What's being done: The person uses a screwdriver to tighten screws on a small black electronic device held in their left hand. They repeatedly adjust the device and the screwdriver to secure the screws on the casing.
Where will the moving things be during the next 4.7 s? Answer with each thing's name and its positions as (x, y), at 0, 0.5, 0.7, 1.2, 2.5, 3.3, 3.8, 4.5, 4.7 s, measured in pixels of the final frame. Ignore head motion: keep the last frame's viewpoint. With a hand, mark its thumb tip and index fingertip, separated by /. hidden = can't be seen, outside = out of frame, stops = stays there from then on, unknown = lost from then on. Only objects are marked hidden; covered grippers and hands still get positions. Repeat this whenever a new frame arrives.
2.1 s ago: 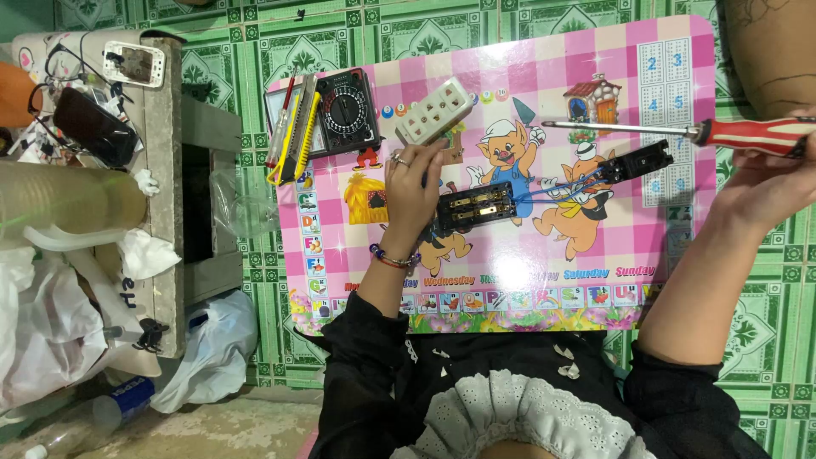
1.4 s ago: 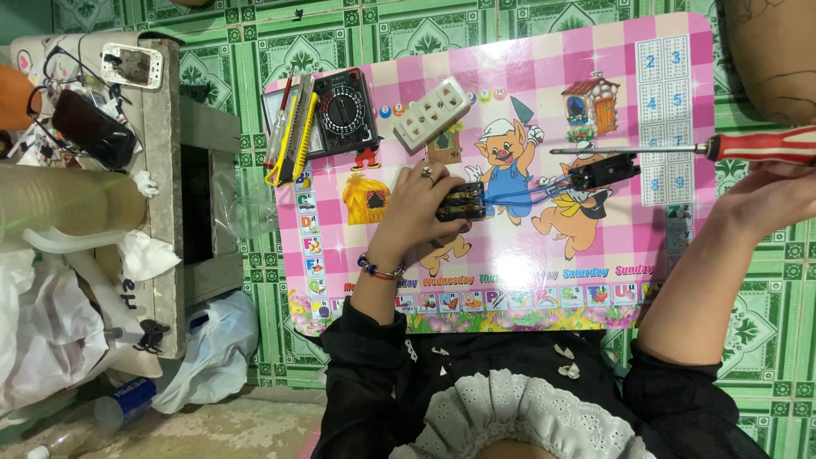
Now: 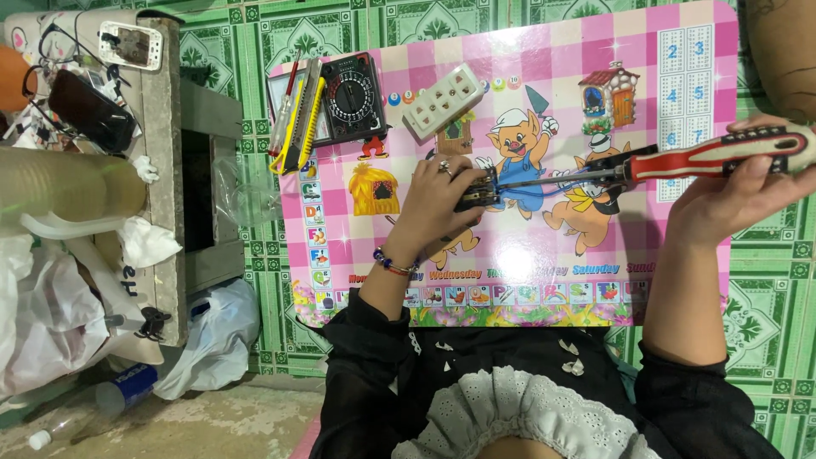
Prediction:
screwdriver with stars-and-stripes handle: (676, 162) (657, 178) (643, 185) (629, 191) (577, 200) (554, 177) (547, 168) (546, 175) (543, 177)
right hand: (763, 157)/outside (730, 189)/(794, 147) (699, 202)/(781, 159) (676, 209)/(763, 172) (570, 221)/(592, 176) (579, 200)/(525, 160) (572, 202)/(548, 139) (550, 191)/(531, 150) (537, 206)/(545, 148)

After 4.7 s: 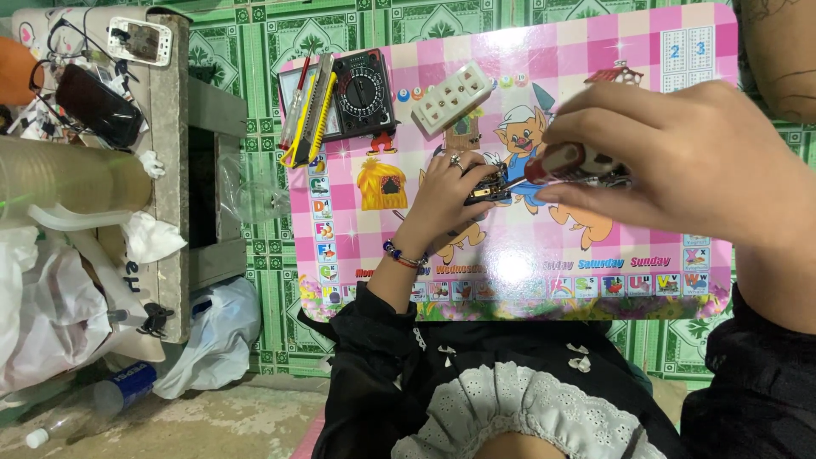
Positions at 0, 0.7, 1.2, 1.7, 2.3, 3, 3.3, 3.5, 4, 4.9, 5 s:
screwdriver with stars-and-stripes handle: (555, 161) (550, 206) (541, 170) (548, 175) (558, 170) (580, 177) (590, 189) (633, 196) (696, 168) (620, 171) (612, 170)
left hand: (493, 202)/(492, 170) (509, 206)/(514, 166) (512, 193)/(504, 183) (507, 191)/(507, 182) (492, 179)/(505, 174) (501, 194)/(503, 185) (501, 189)/(500, 186) (502, 188)/(499, 186) (464, 160)/(465, 152) (505, 203)/(499, 170) (506, 203)/(499, 171)
right hand: (548, 189)/(556, 132) (541, 207)/(533, 198) (535, 187)/(540, 144) (503, 192)/(546, 134) (541, 191)/(564, 141) (577, 177)/(607, 147) (596, 202)/(631, 171) (657, 210)/(720, 193) (755, 169)/(785, 142) (651, 173)/(706, 154) (641, 173)/(691, 153)

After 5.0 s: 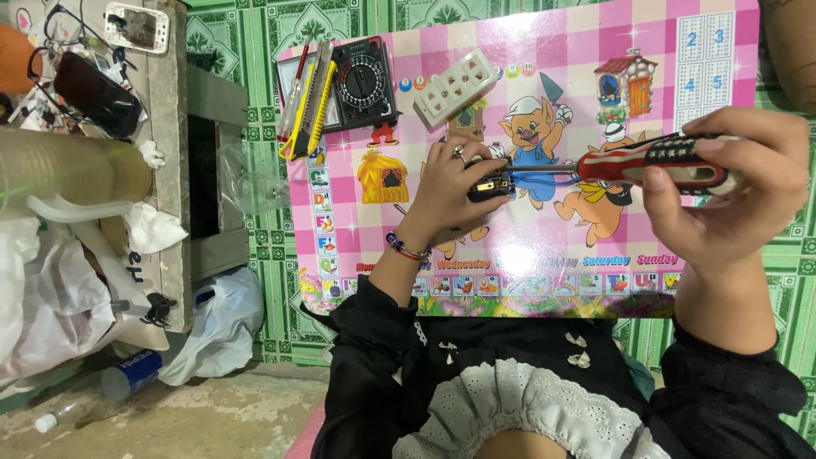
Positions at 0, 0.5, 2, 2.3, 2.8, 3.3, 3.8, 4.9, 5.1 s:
screwdriver with stars-and-stripes handle: (625, 164) (611, 166) (562, 167) (567, 167) (576, 169) (574, 166) (571, 167) (579, 174) (583, 179)
right hand: (656, 168)/(711, 148) (627, 169)/(685, 154) (579, 178)/(563, 160) (595, 184)/(579, 163) (576, 183)/(601, 146) (584, 185)/(605, 153) (596, 179)/(594, 156) (571, 200)/(602, 159) (587, 188)/(617, 160)

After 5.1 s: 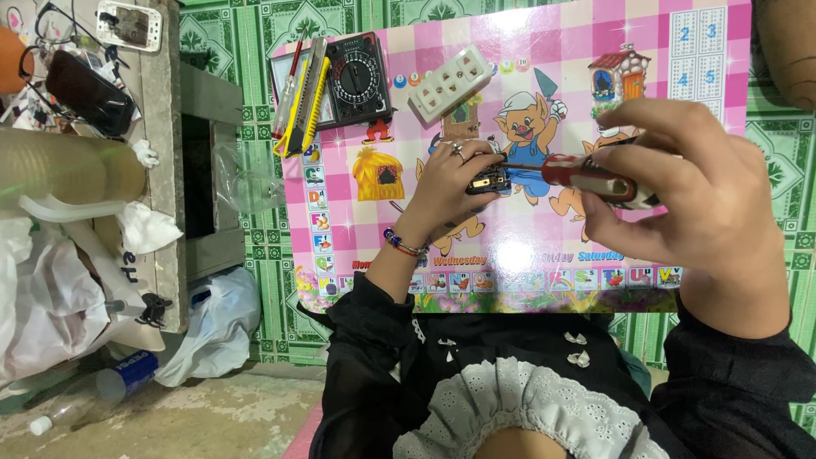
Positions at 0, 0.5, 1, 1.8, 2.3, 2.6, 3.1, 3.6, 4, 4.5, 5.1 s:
screwdriver with stars-and-stripes handle: (576, 172) (580, 168) (572, 165) (573, 165) (582, 171) (596, 167) (727, 135) (706, 126) (687, 136) (669, 149) (662, 154)
left hand: (500, 193)/(499, 158) (498, 193)/(497, 160) (499, 194)/(499, 160) (499, 196)/(501, 163) (499, 195)/(501, 163) (499, 197)/(500, 165) (503, 169)/(504, 162) (510, 171)/(502, 162) (509, 186)/(501, 165) stops
right hand: (581, 181)/(610, 152) (567, 179)/(613, 135) (589, 175)/(606, 148) (575, 192)/(607, 142) (601, 179)/(619, 143) (615, 174)/(640, 141) outside/(812, 126) (776, 123)/(807, 97) (751, 134)/(796, 100) (737, 151)/(785, 111) (728, 162)/(793, 124)

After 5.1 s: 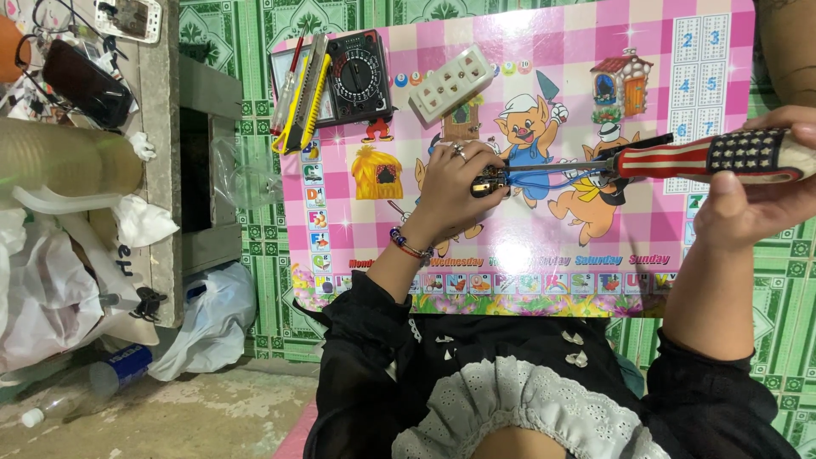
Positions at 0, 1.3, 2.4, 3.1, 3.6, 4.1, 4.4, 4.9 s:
screwdriver with stars-and-stripes handle: (663, 161) (618, 196) (611, 195) (609, 194) (610, 193) (609, 194) (609, 195) (599, 176)
right hand: (729, 171)/(795, 134) (623, 217)/(717, 214) (614, 218)/(703, 212) (614, 219)/(703, 211) (612, 219)/(700, 210) (611, 219)/(697, 211) (612, 219)/(698, 211) (585, 197)/(651, 173)

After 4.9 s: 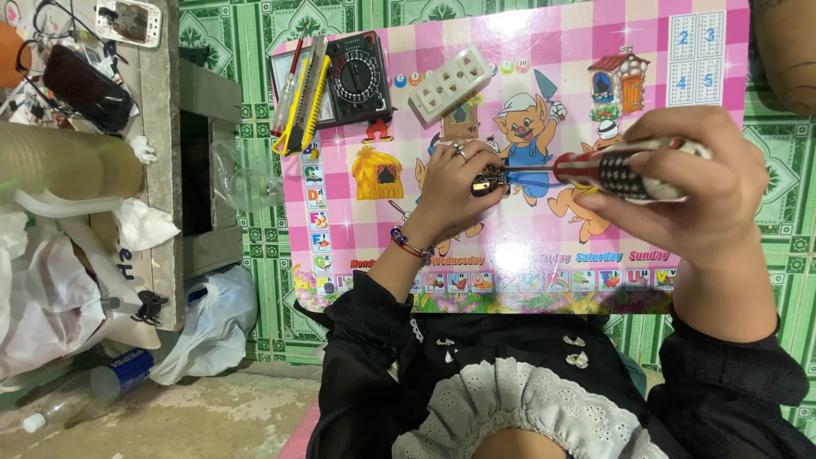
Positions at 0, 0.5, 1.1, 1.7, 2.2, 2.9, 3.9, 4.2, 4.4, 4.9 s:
screwdriver with stars-and-stripes handle: (593, 170) (574, 163) (568, 165) (576, 162) (574, 159) (595, 170) (652, 102) (629, 108) stops
left hand: (506, 185)/(499, 166) (506, 183)/(503, 163) (506, 183)/(501, 164) (505, 182)/(503, 164) (505, 183)/(499, 165) (502, 176)/(501, 163) (467, 145)/(471, 133) (498, 198)/(490, 152) (499, 195)/(498, 155) (500, 198)/(502, 159)
right hand: (580, 191)/(643, 165) (567, 185)/(589, 149) (564, 177)/(584, 148) (587, 169)/(610, 140) (585, 184)/(603, 144) (595, 183)/(647, 150) (693, 112)/(721, 78) (668, 120)/(683, 93) (659, 116)/(668, 108) (523, 175)/(524, 170)

